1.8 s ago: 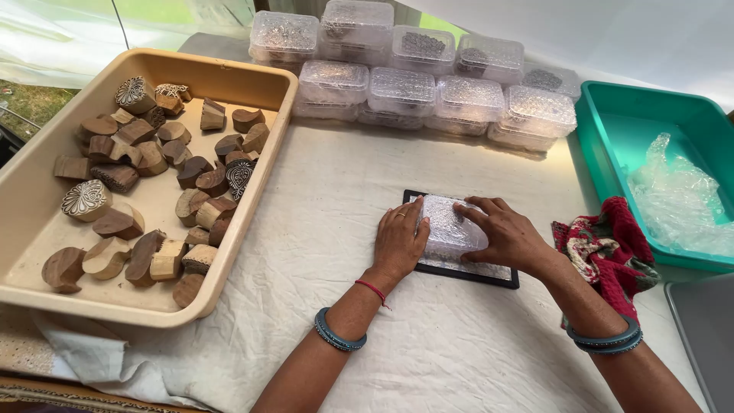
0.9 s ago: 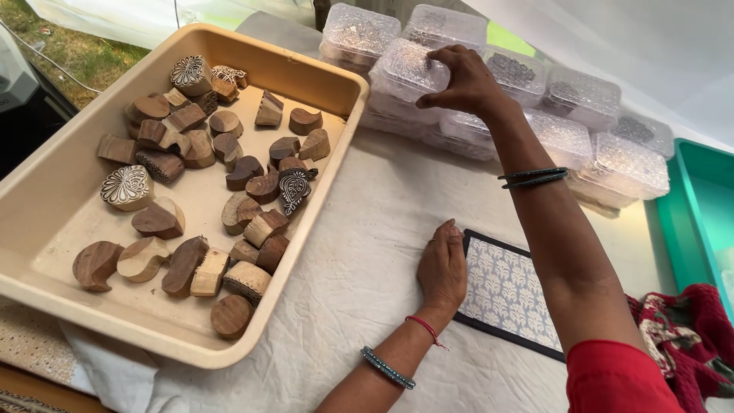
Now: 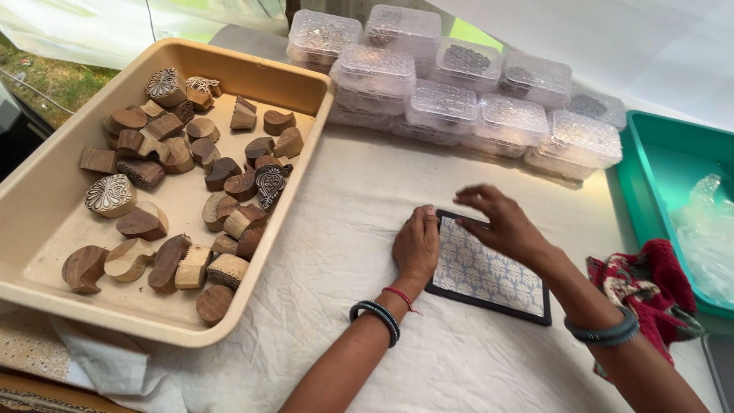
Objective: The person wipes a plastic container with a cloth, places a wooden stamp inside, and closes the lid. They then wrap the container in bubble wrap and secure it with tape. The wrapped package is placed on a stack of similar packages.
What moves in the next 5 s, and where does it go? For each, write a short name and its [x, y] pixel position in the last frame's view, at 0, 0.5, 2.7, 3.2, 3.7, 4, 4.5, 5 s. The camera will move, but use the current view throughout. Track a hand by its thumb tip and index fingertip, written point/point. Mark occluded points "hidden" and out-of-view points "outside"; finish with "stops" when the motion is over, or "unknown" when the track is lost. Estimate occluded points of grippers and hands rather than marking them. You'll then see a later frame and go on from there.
clear hinged plastic container: hidden hidden outside outside outside [346, 279] [489, 235] [482, 232]
left hand: [430, 210]/[431, 212] [445, 244]/[441, 226] outside outside outside [314, 252]/[309, 233] [492, 183]/[465, 141] [453, 207]/[459, 203]
right hand: [459, 225]/[455, 202] [505, 310]/[498, 287] unknown

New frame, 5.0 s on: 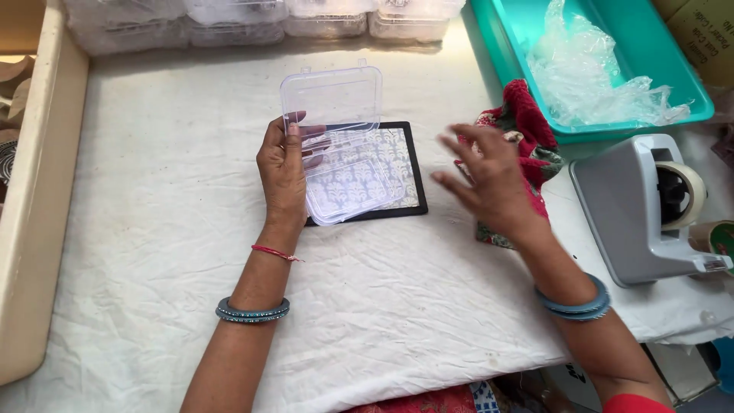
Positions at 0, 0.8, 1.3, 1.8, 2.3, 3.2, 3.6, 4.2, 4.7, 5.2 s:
clear hinged plastic container: [342, 143] [339, 176] [342, 164] [339, 175] [313, 152] [328, 142] [322, 146] [288, 138] [294, 146] [352, 187]
red and green knitted cloth: [518, 155] [339, 111] [328, 133] [347, 128] [376, 178] [351, 174] [352, 170] [375, 302] [370, 162] [361, 209]
left hand: [296, 125]/[306, 117] [300, 131]/[324, 125] [282, 129]/[310, 125] [297, 134]/[321, 134] [260, 136]/[285, 123] [280, 143]/[299, 137] [269, 143]/[291, 137] [206, 135]/[243, 133] [211, 135]/[247, 138] [279, 135]/[306, 137]
right hand: [436, 184]/[443, 140] [328, 154]/[327, 128] [341, 180]/[329, 157] [343, 137]/[338, 111] [404, 182]/[385, 173] [350, 198]/[350, 172] [349, 189]/[350, 171] [377, 258]/[364, 255] [401, 145]/[377, 132] [349, 166]/[324, 173]

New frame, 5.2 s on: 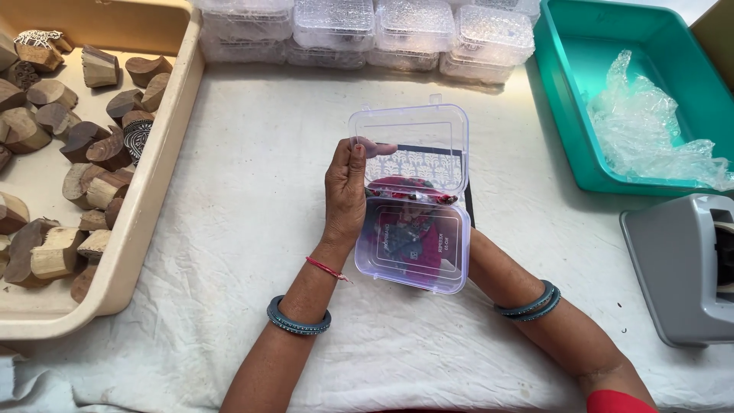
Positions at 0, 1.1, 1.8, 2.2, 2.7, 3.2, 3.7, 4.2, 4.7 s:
clear hinged plastic container: [412, 197] [359, 156] [383, 143] [392, 132] [412, 183] [427, 210] [419, 224] [414, 220] [406, 209]
red and green knitted cloth: [411, 224] [417, 153] [386, 211] [409, 190] [525, 135] [508, 133] [403, 184] [437, 194] [426, 236]
left hand: [358, 145]/[378, 151] [328, 155]/[344, 144] [348, 152]/[373, 139] [371, 158]/[390, 152] [389, 169]/[387, 139] [397, 202]/[420, 180] [383, 200]/[379, 199] [388, 192]/[384, 193] [394, 187]/[388, 186]
right hand: [406, 183]/[381, 187] [412, 192]/[423, 156] [408, 208]/[401, 191] [392, 228]/[390, 202] [539, 120]/[541, 106] [506, 125]/[503, 115] [403, 215]/[400, 194] [426, 189]/[426, 190] [447, 273]/[437, 263]

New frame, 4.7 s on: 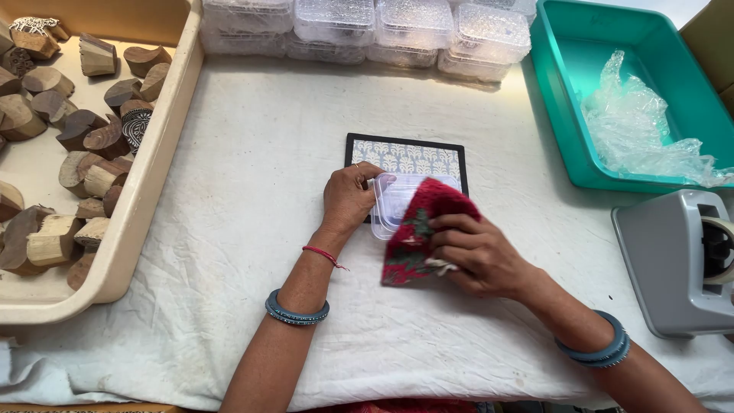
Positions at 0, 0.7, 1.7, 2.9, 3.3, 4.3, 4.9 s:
clear hinged plastic container: [404, 204] [412, 209] [384, 173] [411, 158] [422, 159] [393, 141] [408, 139]
red and green knitted cloth: [424, 229] [460, 240] [431, 233] [462, 196] [481, 187] [396, 229] [397, 240]
left hand: [393, 182]/[387, 181] [407, 180]/[396, 136] [359, 150]/[361, 161] [397, 172]/[413, 182] [402, 170]/[408, 187] [369, 151]/[388, 167] [381, 159]/[387, 166]
right hand: [444, 267]/[434, 257] [462, 191]/[448, 180] [408, 235]/[431, 186] [470, 179]/[471, 161] [491, 167]/[494, 149] [395, 227]/[385, 208] [398, 218]/[399, 212]

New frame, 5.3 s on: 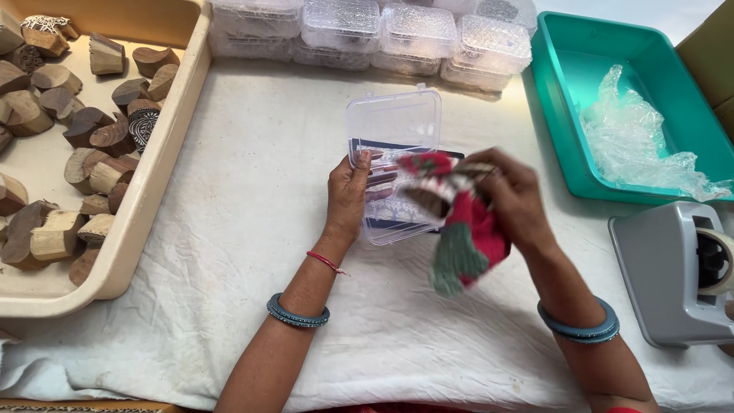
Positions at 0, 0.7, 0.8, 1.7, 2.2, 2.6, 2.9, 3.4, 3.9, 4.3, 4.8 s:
clear hinged plastic container: [396, 164] [421, 213] [421, 192] [405, 167] [415, 167] [418, 161] [416, 165] [426, 169] [366, 142] [397, 162] [453, 215]
red and green knitted cloth: [456, 218] [424, 162] [421, 186] [437, 180] [454, 189] [409, 206] [413, 212] [422, 231] [480, 193] [459, 187] [428, 207]
left hand: [364, 150]/[382, 154] [413, 203]/[407, 177] [407, 201]/[401, 175] [378, 159]/[394, 159] [382, 159]/[398, 169] [378, 156]/[398, 162] [371, 152]/[388, 164] [401, 166]/[404, 168] [314, 141]/[342, 146] [344, 147]/[372, 157] [408, 172]/[422, 152]
right hand: [485, 181]/[464, 168] [409, 168]/[404, 148] [408, 202]/[398, 185] [412, 222]/[410, 203] [417, 207]/[428, 208] [392, 218]/[385, 215] [394, 245]/[386, 237] [407, 239]/[410, 220] [504, 191]/[495, 176] [474, 172]/[462, 149] [427, 188]/[405, 176]

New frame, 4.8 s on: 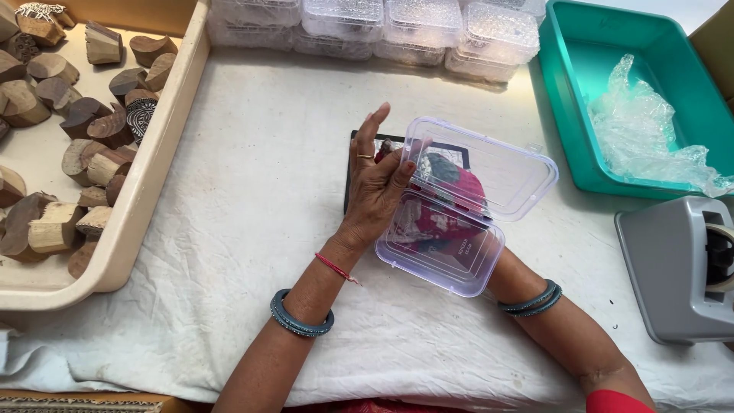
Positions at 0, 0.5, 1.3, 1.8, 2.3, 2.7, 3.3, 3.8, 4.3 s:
clear hinged plastic container: [459, 209] [408, 143] [431, 190] [428, 160] [430, 148] stops
red and green knitted cloth: [434, 201] [471, 235] [390, 157] [550, 199] [526, 225] [534, 211] stops
dark paisley-shaped wooden stamp: [84, 117] [84, 117] [84, 117] [84, 117] [84, 117] [84, 117] [84, 117] [84, 117] [106, 121]
left hand: [414, 165]/[428, 144] [359, 136]/[372, 131] [394, 181]/[393, 168] [397, 148]/[398, 133] [419, 207]/[401, 165] [417, 205]/[398, 163] [407, 201]/[386, 154] [275, 95]/[255, 68] [108, 126]/[100, 110]
right hand: [433, 182]/[410, 169] [441, 164]/[426, 156] [413, 148]/[421, 131] [568, 175]/[571, 168] [522, 246]/[539, 194] [546, 226]/[557, 193] [433, 206]/[431, 178] [429, 211]/[435, 173] [442, 196]/[440, 181]

